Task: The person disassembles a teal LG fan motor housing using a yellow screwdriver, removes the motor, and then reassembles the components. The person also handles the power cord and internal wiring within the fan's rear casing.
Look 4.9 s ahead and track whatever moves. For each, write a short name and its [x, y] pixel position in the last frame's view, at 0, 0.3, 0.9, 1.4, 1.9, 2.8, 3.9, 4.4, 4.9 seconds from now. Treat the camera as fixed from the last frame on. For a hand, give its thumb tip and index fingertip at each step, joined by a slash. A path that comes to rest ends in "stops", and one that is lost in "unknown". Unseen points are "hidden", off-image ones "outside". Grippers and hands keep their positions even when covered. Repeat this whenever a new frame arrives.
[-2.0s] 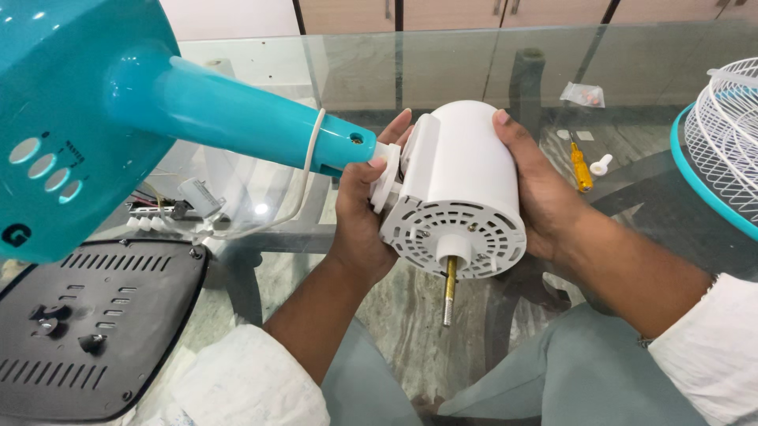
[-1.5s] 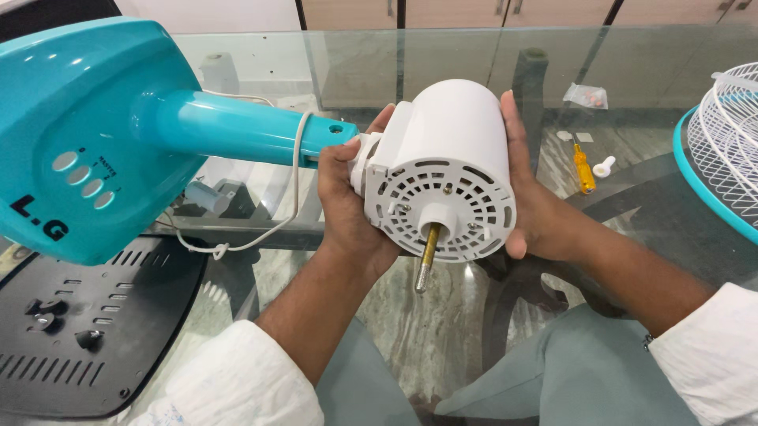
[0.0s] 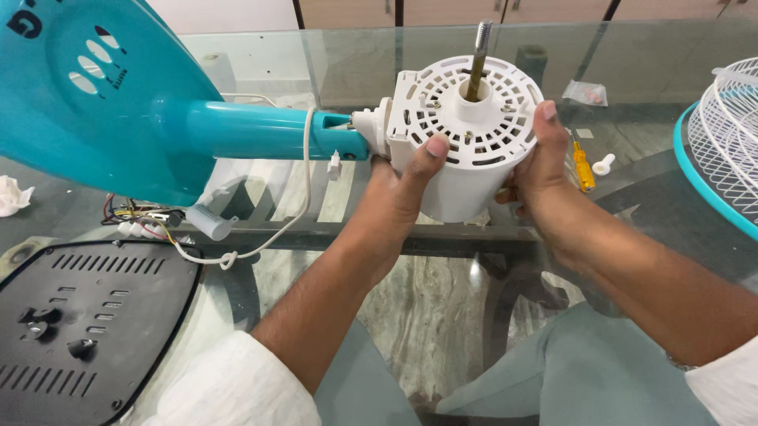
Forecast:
left hand: [441, 142]/[404, 131] [429, 123]/[424, 129] [469, 141]/[459, 75] [486, 147]/[495, 114] [506, 157]/[499, 109] [503, 158]/[470, 101] [416, 119]/[404, 44] [422, 126]/[418, 71] [416, 147]/[414, 69]
right hand: [550, 91]/[483, 123] [532, 92]/[482, 98] [533, 73]/[507, 56] [532, 99]/[507, 65] [527, 99]/[502, 79] [533, 104]/[509, 74] [476, 170]/[531, 52] [495, 120]/[516, 59] [483, 142]/[529, 55]

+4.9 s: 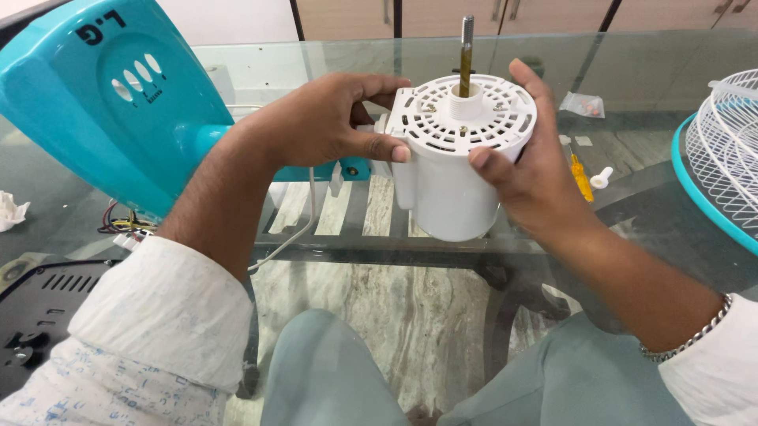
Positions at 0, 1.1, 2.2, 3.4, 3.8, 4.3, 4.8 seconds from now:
yellow screwdriver: [579, 175] [579, 175] [579, 175] [579, 175] [579, 175] [579, 175] [574, 158]
small white plastic knob: [600, 179] [600, 179] [600, 179] [600, 179] [600, 179] [600, 179] [625, 175]
left hand: [409, 162]/[407, 86] [407, 160]/[412, 91] [401, 138]/[408, 106] [409, 144]/[429, 112] [408, 151]/[408, 117] [407, 129]/[409, 81] [415, 177]/[400, 76]
right hand: [473, 157]/[518, 72] [472, 155]/[504, 76] [473, 157]/[499, 80] [482, 156]/[506, 77] [477, 158]/[498, 78] [556, 93]/[566, 91] [566, 126]/[562, 132]

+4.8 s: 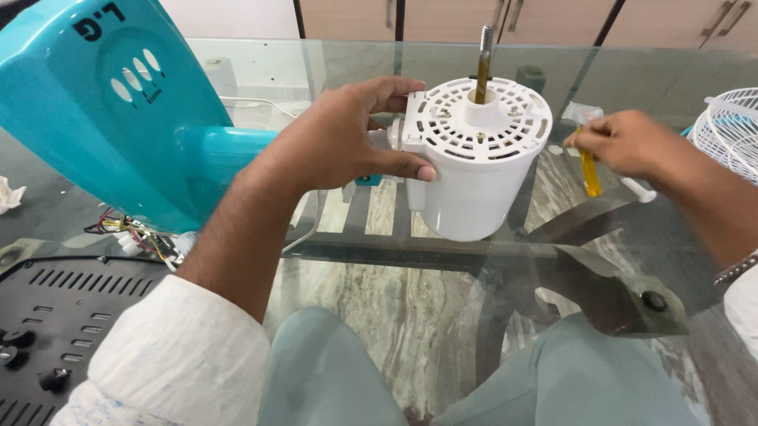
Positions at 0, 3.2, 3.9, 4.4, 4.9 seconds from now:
teal fan body with white motor housing: [471, 162] [472, 169] [467, 178] [465, 177] [470, 164]
yellow screwdriver: [590, 170] [420, 74] [405, 111] [403, 110] [636, 11]
small white plastic knob: [640, 189] hidden hidden hidden [645, 149]
left hand: [430, 183]/[418, 82] [439, 188]/[417, 94] [437, 187]/[420, 98] [435, 188]/[414, 97] [429, 158]/[413, 94]
right hand: [574, 137]/[569, 143] outside outside/[430, 40] outside/[435, 33] outside

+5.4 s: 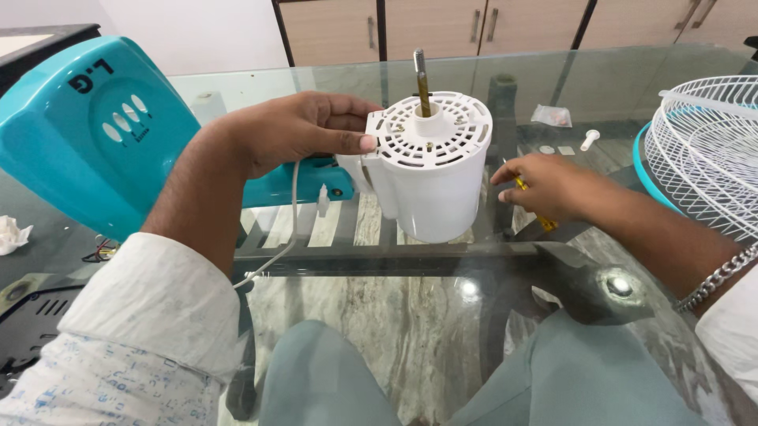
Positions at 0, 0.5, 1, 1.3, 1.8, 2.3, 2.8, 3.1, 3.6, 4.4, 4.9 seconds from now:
yellow screwdriver: [533, 204] [534, 221] [534, 221] hidden hidden hidden hidden hidden hidden hidden hidden
left hand: [374, 145]/[383, 114] [374, 148]/[382, 117] [377, 149]/[390, 120] [383, 188]/[384, 118] [393, 181]/[384, 112] [425, 203]/[420, 87] [434, 195]/[425, 89] [443, 186]/[422, 90] [451, 192]/[417, 92] [447, 190]/[418, 87] [389, 85]/[356, 116]
right hand: [503, 197]/[495, 185] [508, 188]/[514, 179] [512, 144]/[515, 110] [433, 223]/[476, 91] [431, 215]/[460, 119] [430, 220]/[458, 119] [428, 222]/[462, 120] [428, 221]/[461, 124] [489, 177]/[460, 126] [430, 225]/[462, 129] [490, 127]/[451, 132]

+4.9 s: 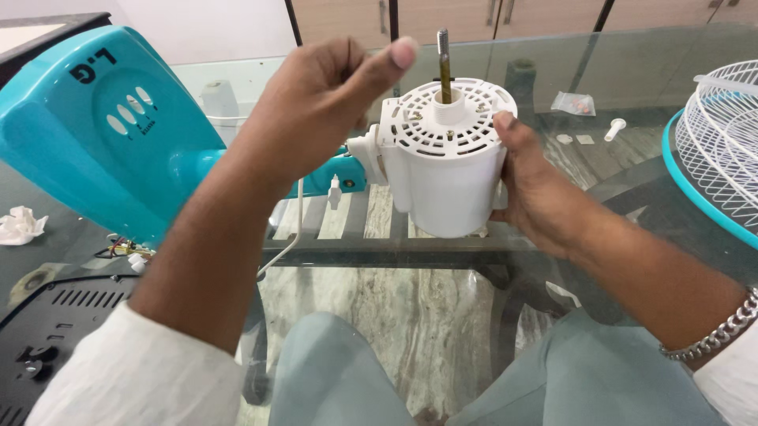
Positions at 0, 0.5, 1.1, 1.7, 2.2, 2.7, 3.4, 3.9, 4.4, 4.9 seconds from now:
teal fan body with white motor housing: [448, 161] [448, 159] [427, 178] [420, 175] [424, 174] [426, 176] [432, 178] [430, 181] [415, 175] [413, 176]
left hand: [405, 73]/[369, 106] [362, 139]/[388, 167] [330, 136]/[402, 155] [350, 143]/[396, 167] [328, 146]/[383, 159] [329, 144]/[379, 154] [331, 139]/[380, 143] [329, 145]/[379, 153] [309, 152]/[368, 155] [308, 155]/[369, 154]
right hand: [513, 119]/[468, 123] [499, 115]/[461, 119] [461, 218]/[461, 129] [451, 247]/[446, 146] [442, 249]/[463, 136] [486, 177]/[486, 136] [452, 152]/[501, 132] [453, 163]/[487, 128] [437, 250]/[450, 134] [446, 219]/[441, 142]

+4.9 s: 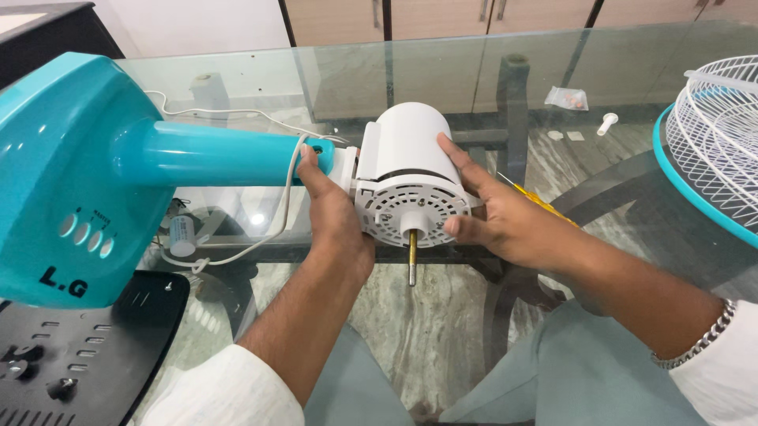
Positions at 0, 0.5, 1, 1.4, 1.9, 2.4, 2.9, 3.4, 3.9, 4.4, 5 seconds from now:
teal fan body with white motor housing: [410, 173] [409, 176] [413, 186] [414, 186] [414, 189] [411, 186] [409, 187] [412, 188] [416, 189] [413, 189] [417, 198]
right hand: [445, 218]/[439, 138] [449, 196]/[449, 154] [419, 236]/[385, 151] [443, 168]/[417, 123] [466, 253]/[414, 129] [454, 262]/[401, 159] [451, 260]/[413, 174] [452, 257]/[422, 175] [454, 238]/[428, 157] [429, 196]/[416, 157] [409, 177]/[403, 124]

